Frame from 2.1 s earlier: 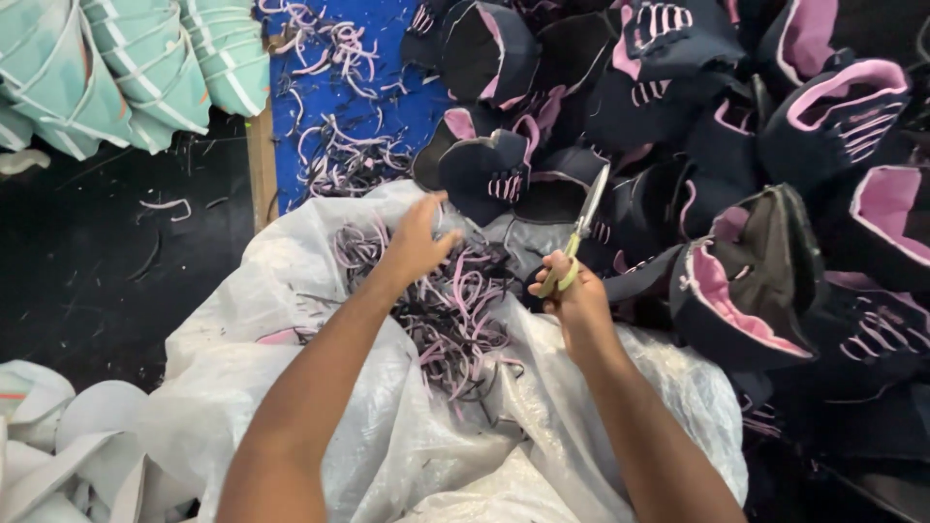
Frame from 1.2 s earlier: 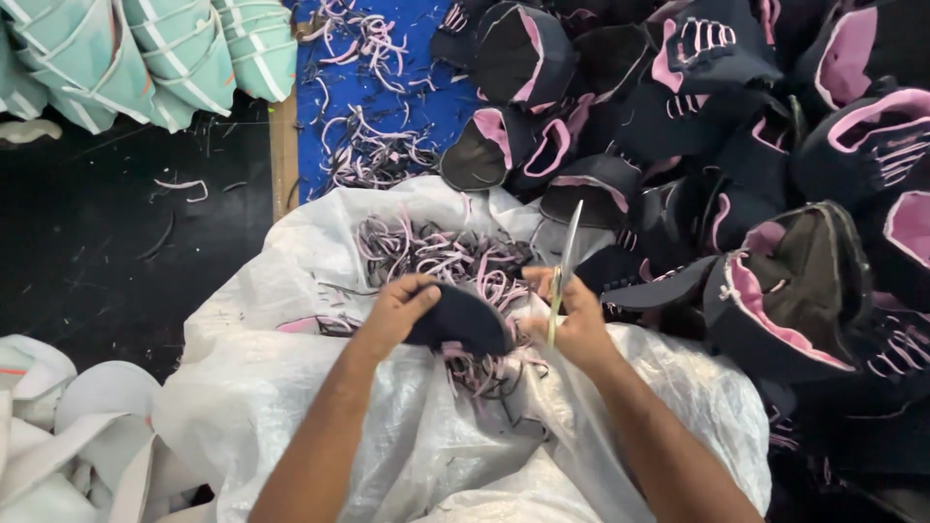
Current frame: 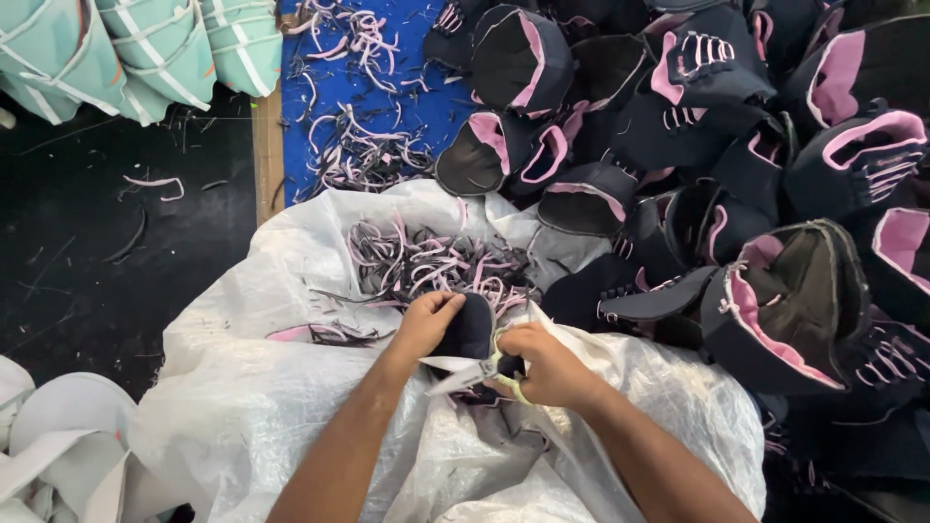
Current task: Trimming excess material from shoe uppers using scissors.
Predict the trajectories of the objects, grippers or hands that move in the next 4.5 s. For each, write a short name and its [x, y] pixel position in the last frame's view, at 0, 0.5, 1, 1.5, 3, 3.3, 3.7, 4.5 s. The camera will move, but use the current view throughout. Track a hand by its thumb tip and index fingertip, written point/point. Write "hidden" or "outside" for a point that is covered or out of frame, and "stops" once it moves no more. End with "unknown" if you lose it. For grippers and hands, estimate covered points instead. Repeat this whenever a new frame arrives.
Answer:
scissors with yellow-green handles: [487, 372] [534, 281] [574, 264] [536, 280] [521, 283] [588, 269] [592, 264] [574, 274]
navy shoe upper with pink lining: [465, 334] [491, 330] [501, 296] [529, 292] [484, 284] [503, 286] [506, 280] [493, 288]
left hand: [461, 298]/[465, 301] [451, 284]/[450, 278] [464, 286]/[446, 264] [498, 342]/[489, 291] [491, 312]/[473, 307] [511, 343]/[487, 314] [511, 335]/[478, 327] [497, 349]/[488, 300]
right hand: [490, 387]/[501, 362] [517, 310]/[517, 306] [533, 301]/[533, 293] [514, 318]/[518, 315] [503, 319]/[503, 310] [555, 285]/[540, 282] [550, 300]/[562, 297] [534, 309]/[529, 292]

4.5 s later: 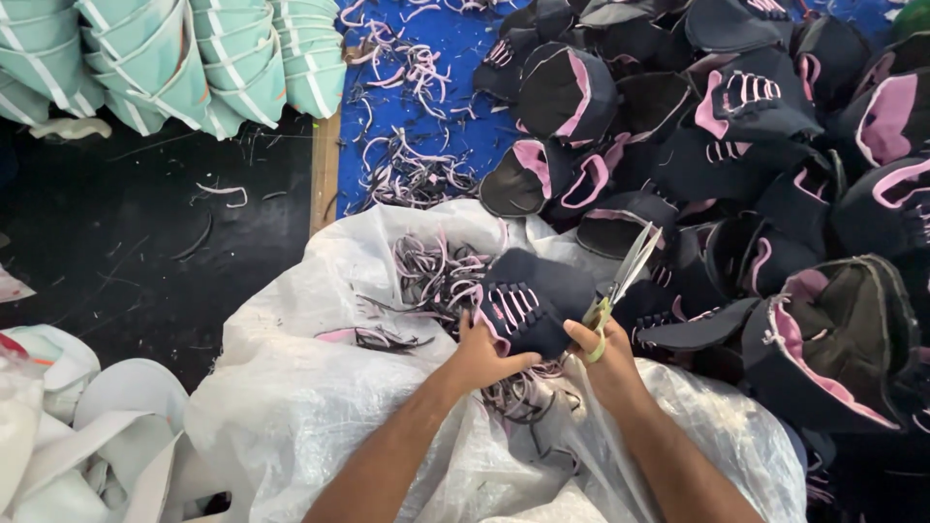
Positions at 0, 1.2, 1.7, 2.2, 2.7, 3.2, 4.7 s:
scissors with yellow-green handles: [613, 293] [603, 297] [590, 304] [593, 303] [594, 303] [587, 302] [534, 338]
navy shoe upper with pink lining: [532, 302] [532, 309] [528, 304] [533, 300] [532, 301] [525, 294] [464, 260]
left hand: [533, 363]/[526, 314] [534, 343]/[529, 320] [530, 341]/[528, 315] [536, 341]/[532, 308] [529, 332]/[528, 306] [522, 328]/[522, 300] [475, 291]/[470, 280]
right hand: [572, 325]/[567, 309] [567, 328]/[564, 315] [554, 345]/[545, 325] [559, 349]/[555, 338] [558, 347]/[555, 338] [545, 350]/[547, 340] [540, 390]/[552, 369]

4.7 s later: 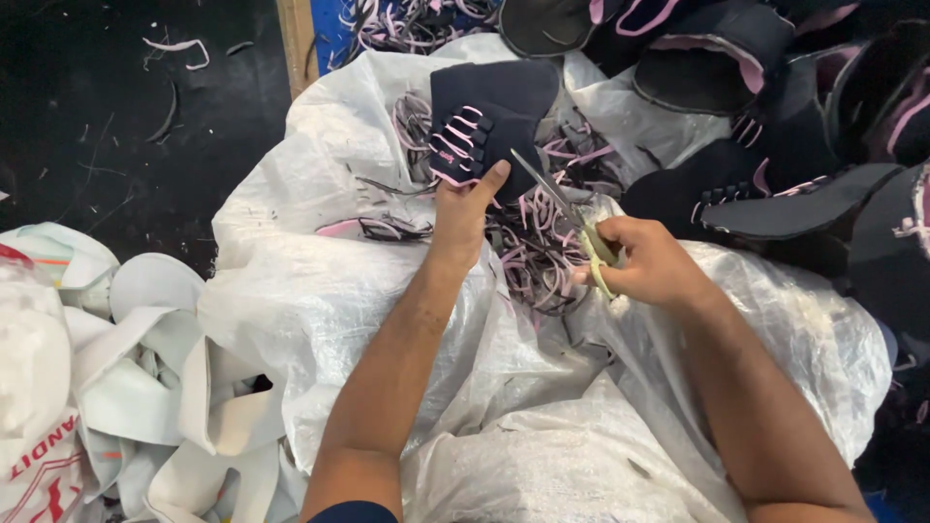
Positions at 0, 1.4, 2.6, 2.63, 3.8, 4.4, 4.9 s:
scissors with yellow-green handles: [575, 221] [715, 159] [720, 152] [721, 149] [641, 174] [664, 162] [695, 151]
navy shoe upper with pink lining: [487, 123] [499, 116] [586, 185] [582, 187] [543, 221] [545, 189] [536, 383]
left hand: [502, 166]/[495, 150] [530, 200]/[512, 182] [501, 180]/[534, 176] [496, 177]/[533, 176] [474, 151]/[531, 165] [469, 169]/[490, 173] [572, 322]/[571, 307]
right hand: [579, 282]/[595, 256] [649, 212]/[646, 201] [655, 172]/[657, 176] [654, 172]/[659, 176] [604, 226]/[603, 214] [608, 206]/[614, 204] [647, 177]/[637, 196]

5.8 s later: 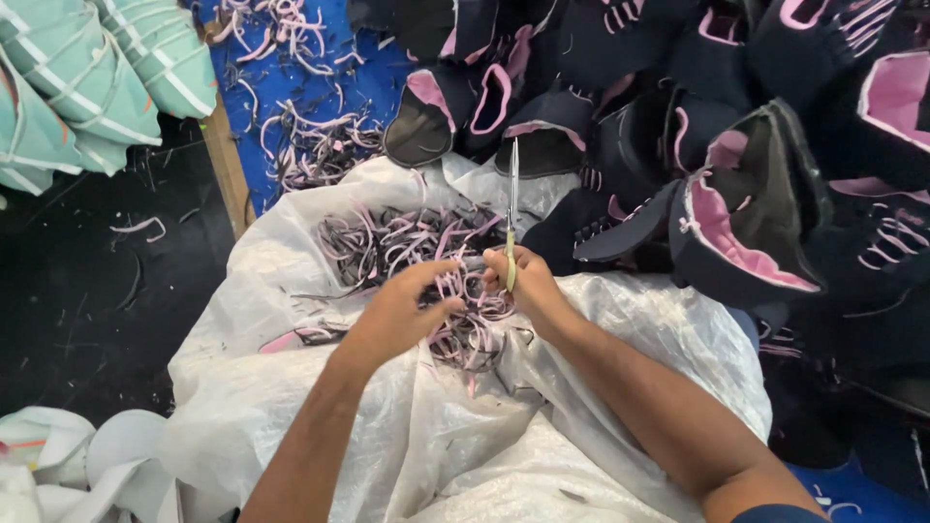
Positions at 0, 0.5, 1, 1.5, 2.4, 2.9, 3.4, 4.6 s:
scissors with yellow-green handles: [511, 225] [506, 239] [510, 180] [516, 170] [482, 68] [551, 65] [552, 225] [573, 213]
navy shoe upper with pink lining: [490, 103] [490, 103] [490, 103] [490, 103] [495, 63] [489, 83] [475, 245] [486, 225]
left hand: [462, 308]/[458, 267] [448, 302]/[441, 272] [458, 303]/[448, 264] [461, 299]/[451, 270] [452, 304]/[446, 267] [452, 299]/[444, 264] [463, 285]/[459, 246] [445, 266]/[442, 257]
right hand: [490, 253]/[488, 265] [496, 257]/[498, 271] [524, 163]/[506, 217] [511, 173]/[512, 200] [492, 103]/[500, 96] [528, 111]/[542, 102] [543, 245]/[539, 258] [564, 222]/[550, 241]

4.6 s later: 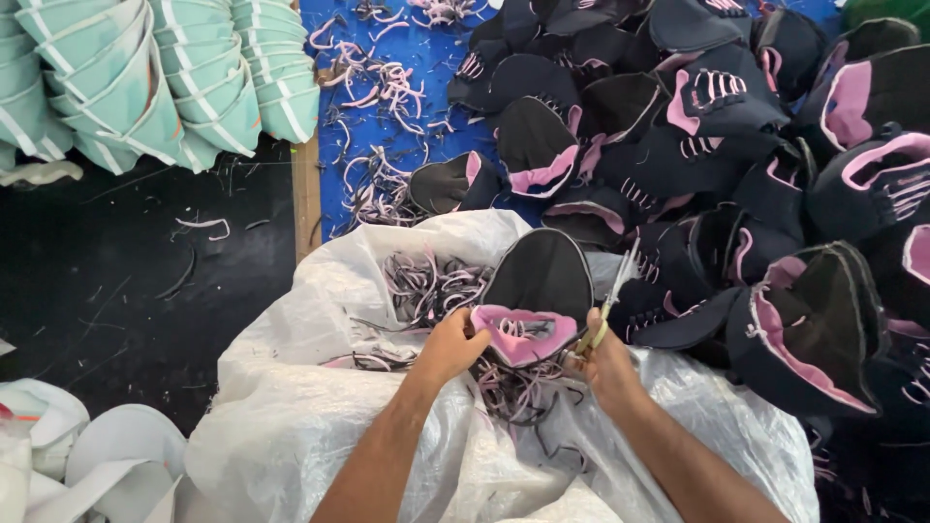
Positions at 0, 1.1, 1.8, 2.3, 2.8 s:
left hand: [486, 329]/[480, 321] [504, 325]/[483, 320] stops
right hand: [599, 311]/[582, 326] [579, 315]/[569, 332] stops

